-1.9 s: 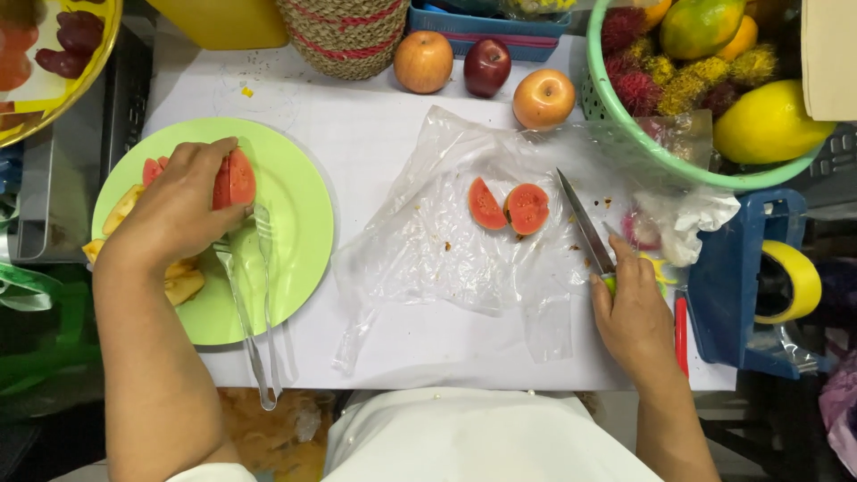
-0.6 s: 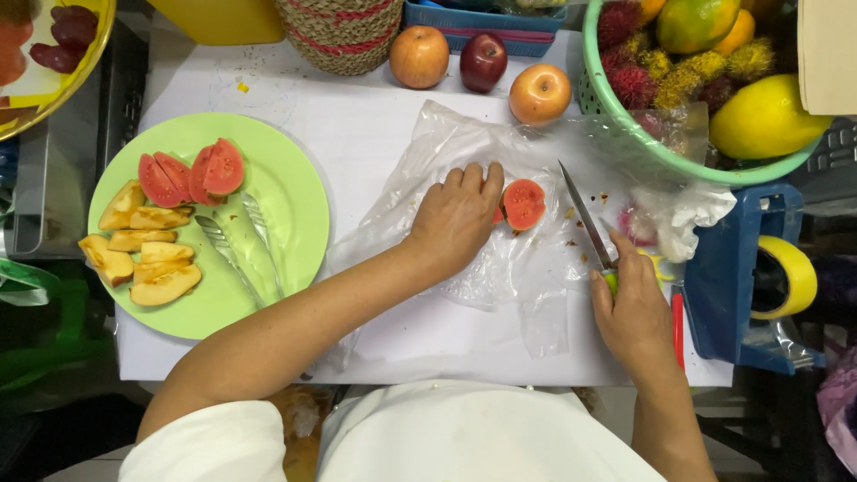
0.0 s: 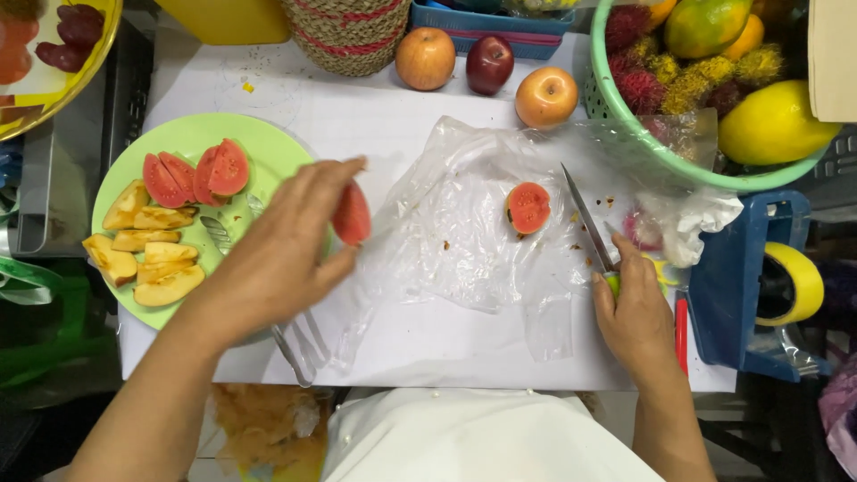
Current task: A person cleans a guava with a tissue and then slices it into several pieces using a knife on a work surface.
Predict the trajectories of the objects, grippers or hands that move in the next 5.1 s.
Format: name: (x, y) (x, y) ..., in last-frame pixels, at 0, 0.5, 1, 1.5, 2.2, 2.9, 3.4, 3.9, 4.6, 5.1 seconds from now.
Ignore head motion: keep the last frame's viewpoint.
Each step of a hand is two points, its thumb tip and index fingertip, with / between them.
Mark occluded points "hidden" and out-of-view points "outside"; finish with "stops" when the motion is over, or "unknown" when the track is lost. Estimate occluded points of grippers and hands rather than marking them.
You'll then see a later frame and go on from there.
knife with green handle: (597, 245) (604, 248) (600, 250) (603, 247) (602, 256) (601, 257) (601, 257) (576, 255) (579, 255) (622, 255)
round pink guava half: (528, 208) (528, 208) (528, 208) (540, 208) (542, 202) (530, 195) (523, 199) (524, 217) (521, 213) (567, 221)
pink guava wedge: (351, 214) (280, 180) stops
left hand: (357, 258)/(364, 165) (280, 204)/(268, 138) (488, 262)/(494, 183) (513, 236)/(537, 172) (531, 228)/(542, 158) (527, 206)/(531, 157) (520, 228)/(534, 152) (512, 240)/(531, 176) (516, 242)/(510, 193) (563, 247)/(556, 199)
right hand: (601, 279)/(616, 238) (607, 282)/(623, 240) (601, 280)/(615, 238) (603, 277)/(619, 237) (606, 284)/(620, 242) (604, 286)/(618, 240) (603, 284)/(617, 240) (585, 287)/(588, 249) (582, 286)/(591, 252) (621, 286)/(634, 253)

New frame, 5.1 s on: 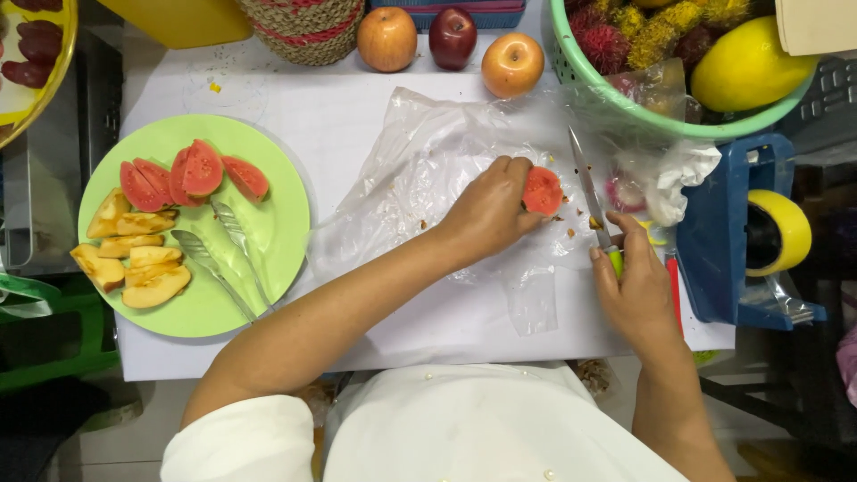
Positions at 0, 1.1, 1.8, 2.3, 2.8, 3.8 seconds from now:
round pink guava half: (541, 191) (547, 193) (334, 245) (164, 322) (178, 312) (160, 244)
left hand: (538, 218)/(527, 171) (546, 222)/(535, 175) (346, 288)/(325, 208) (194, 341)/(138, 306) (201, 333)/(150, 301) (165, 334)/(128, 321)

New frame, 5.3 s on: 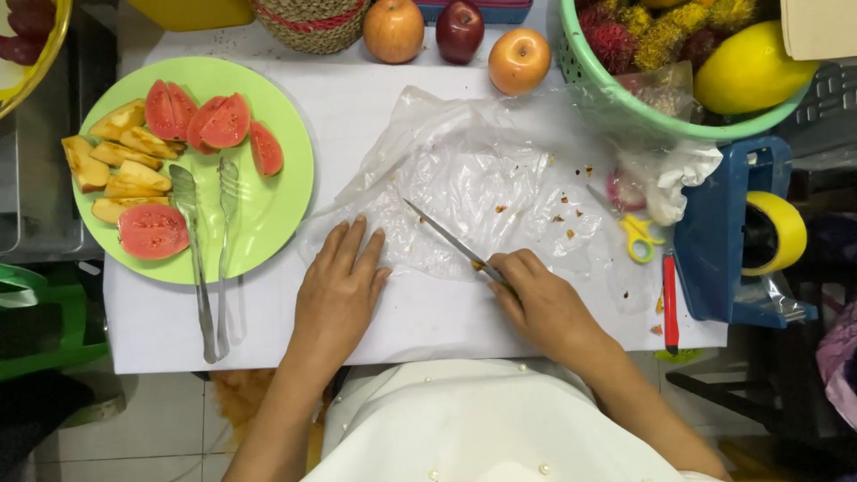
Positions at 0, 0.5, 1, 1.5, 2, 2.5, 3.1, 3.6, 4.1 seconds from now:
knife with green handle: (477, 261) (577, 237) (602, 227) (580, 230) (541, 245) (540, 250) hidden hidden (662, 247)
clear plastic bag: (462, 194) (454, 194) (459, 204) (459, 204) (447, 197) (453, 209) (564, 197) (580, 211) (575, 224)
left hand: (383, 267)/(380, 233) (383, 275)/(380, 237) (345, 282)/(320, 255) (342, 300)/(330, 266) (359, 260)/(325, 225) (373, 293)/(380, 261) (592, 304)/(607, 250) (571, 228)/(572, 152) (546, 264)/(560, 195)
right hand: (495, 289)/(491, 266) (589, 266)/(594, 248) (608, 262)/(617, 237) (587, 261)/(594, 238) (552, 268)/(556, 251) (557, 278)/(556, 259) (571, 281)/(573, 262) (598, 279)/(606, 266) (669, 272)/(669, 247)

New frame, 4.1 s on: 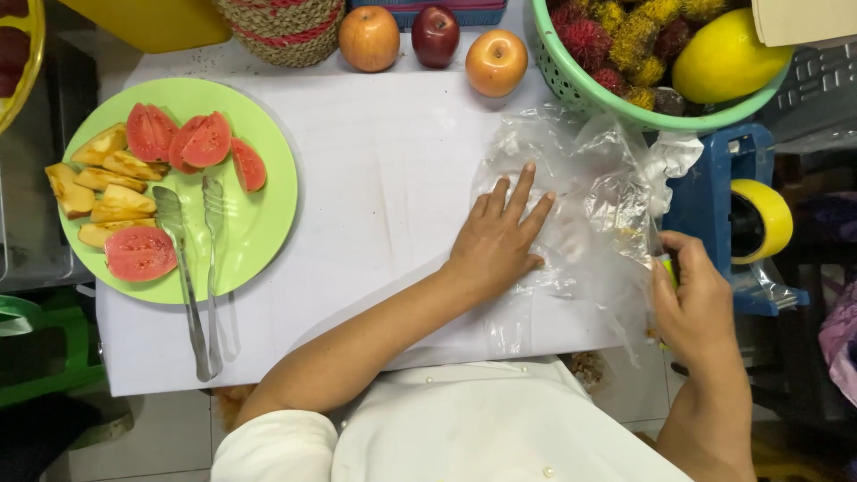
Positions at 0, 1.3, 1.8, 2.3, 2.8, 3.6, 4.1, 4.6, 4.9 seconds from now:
knife with green handle: (653, 241) (596, 219) (636, 229) (656, 230) (649, 236) (608, 262) (684, 238) (579, 227) (579, 231)
clear plastic bag: (569, 221) (535, 220) (541, 214) (547, 207) (548, 203) (559, 207) (552, 208) (533, 217) (535, 220)
left hand: (540, 263)/(550, 194) (496, 234)/(475, 175) (563, 275)/(583, 269) (584, 259)/(570, 269) (555, 236)/(557, 239) (577, 268)/(597, 241) (570, 271)/(579, 253) (485, 263)/(477, 214) (497, 273)/(478, 220)
right hand: (662, 266)/(661, 241) (606, 245)/(610, 229) (646, 258)/(651, 240) (671, 261)/(677, 244) (659, 264)/(664, 248) (601, 267)/(588, 284) (687, 275)/(700, 248) (584, 255)/(589, 228) (589, 253)/(590, 231)

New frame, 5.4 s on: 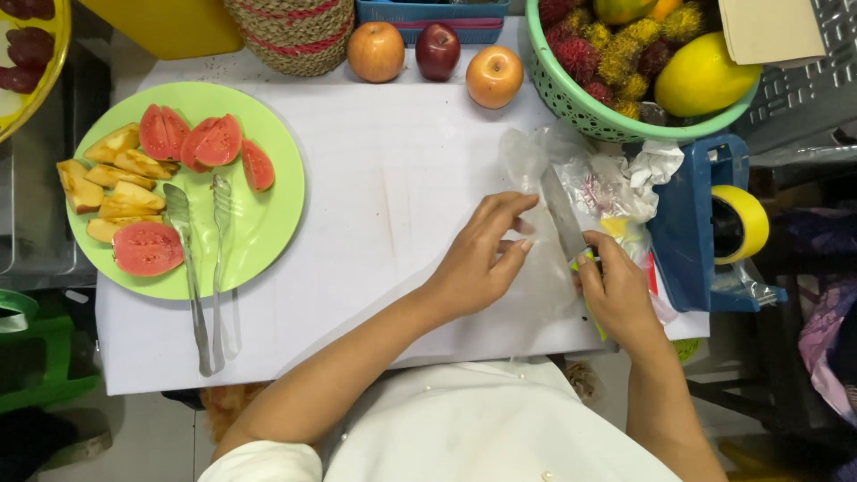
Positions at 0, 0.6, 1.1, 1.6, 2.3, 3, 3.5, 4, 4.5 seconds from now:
knife with green handle: (572, 245) (602, 334) (608, 337) (671, 274) (625, 241) (589, 230) (594, 229) (600, 241) (600, 241)
clear plastic bag: (549, 228) (592, 210) (587, 218) (594, 227) (588, 229) (584, 219) stops
left hand: (524, 244)/(536, 201) (598, 227)/(593, 157) (601, 228)/(591, 157) (611, 238)/(587, 166) (590, 244)/(568, 200) (567, 350)/(581, 340) (465, 187)/(468, 160) (432, 163)/(428, 145) (419, 154)/(418, 136)
right hand: (583, 258)/(581, 238) (587, 283)/(577, 243) (588, 290)/(594, 243) (678, 313)/(695, 265) (631, 261)/(636, 221) (575, 263)/(589, 223) (583, 241)/(592, 206) (440, 205)/(438, 181) (432, 183)/(433, 156)

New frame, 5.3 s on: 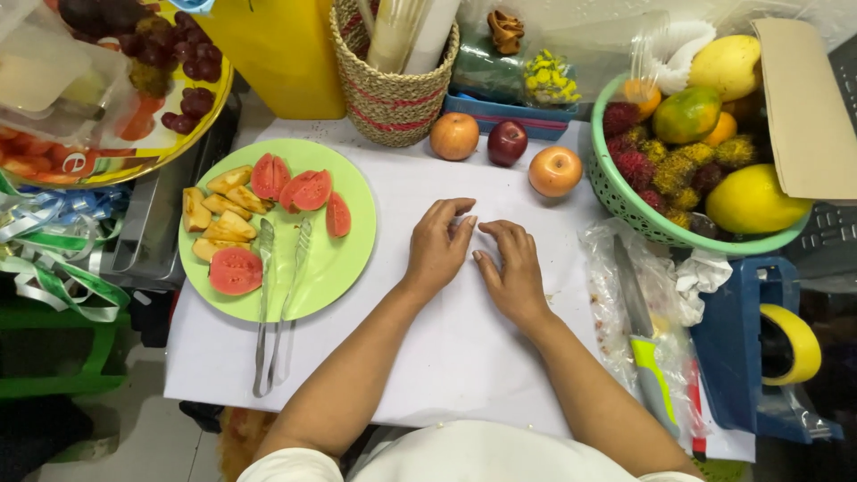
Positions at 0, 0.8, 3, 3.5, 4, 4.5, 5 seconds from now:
left hand: (471, 219)/(473, 205) (459, 205)/(472, 222) (451, 206)/(459, 198) (455, 208)/(461, 200) (456, 210)/(464, 201) stops
right hand: (477, 251)/(481, 226) (481, 244)/(490, 264) unknown

